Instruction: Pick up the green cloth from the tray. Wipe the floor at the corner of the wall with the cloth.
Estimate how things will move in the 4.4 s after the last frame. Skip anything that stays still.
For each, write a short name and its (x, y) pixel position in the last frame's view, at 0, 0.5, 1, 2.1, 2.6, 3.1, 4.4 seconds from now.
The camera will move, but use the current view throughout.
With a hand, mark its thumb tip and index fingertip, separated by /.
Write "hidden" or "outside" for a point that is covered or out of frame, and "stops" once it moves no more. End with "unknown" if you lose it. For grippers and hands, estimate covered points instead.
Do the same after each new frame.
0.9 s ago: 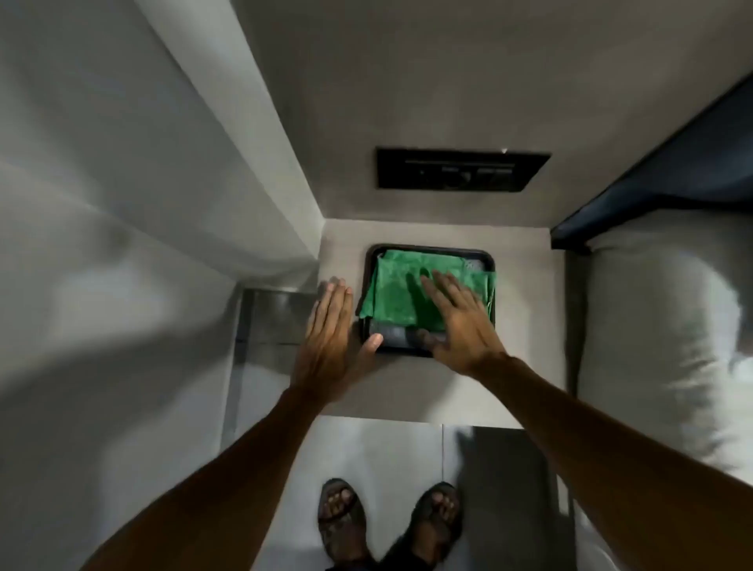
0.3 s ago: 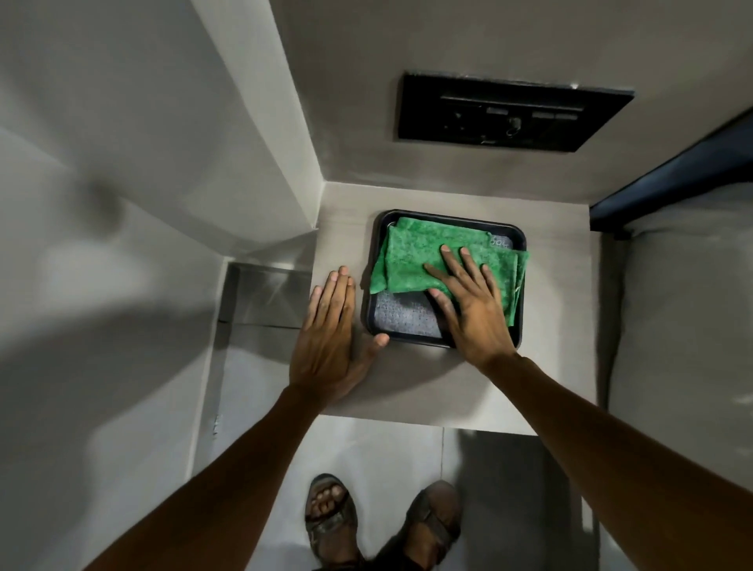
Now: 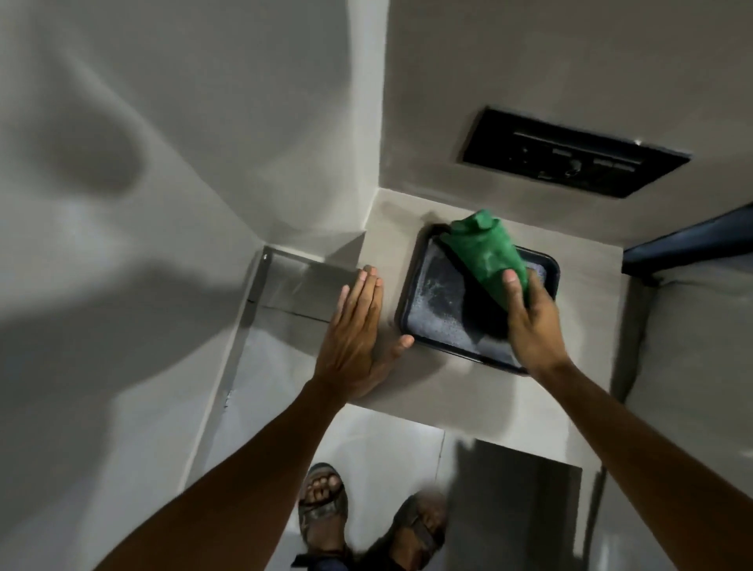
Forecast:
green cloth: (488, 259) (291, 288) (224, 399) (242, 406) (249, 392) (246, 398) (237, 432)
left hand: (406, 332)/(374, 278) (286, 407)/(247, 373) (239, 466)/(205, 460) (254, 474)/(212, 486) stops
right hand: (508, 274)/(501, 267) (310, 322)/(299, 308) (231, 390)/(220, 380) (242, 429)/(230, 412) (239, 420)/(235, 394) (243, 423)/(236, 401) (244, 463)/(223, 443)

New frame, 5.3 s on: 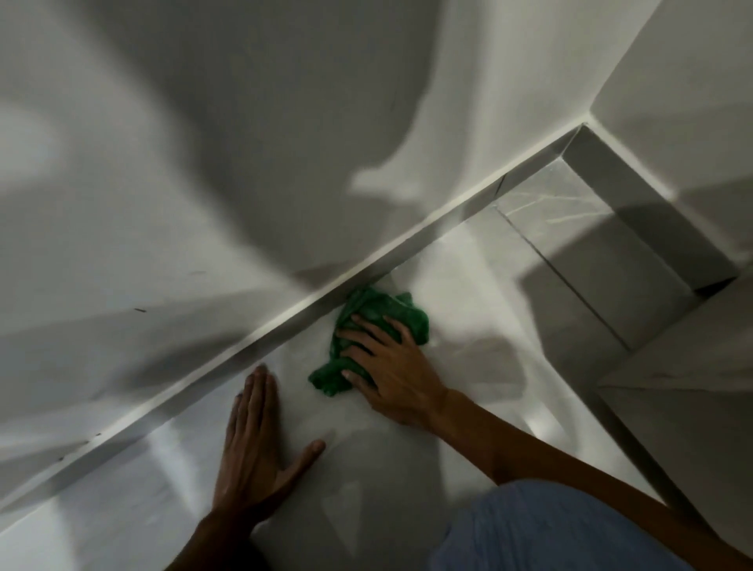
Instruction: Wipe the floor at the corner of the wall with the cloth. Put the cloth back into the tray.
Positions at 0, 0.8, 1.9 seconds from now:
green cloth: (372, 337) (588, 489) hidden
left hand: (319, 440)/(266, 374) (395, 436)/(339, 299) outside
right hand: (346, 369)/(343, 351) (663, 434)/(557, 416) unknown

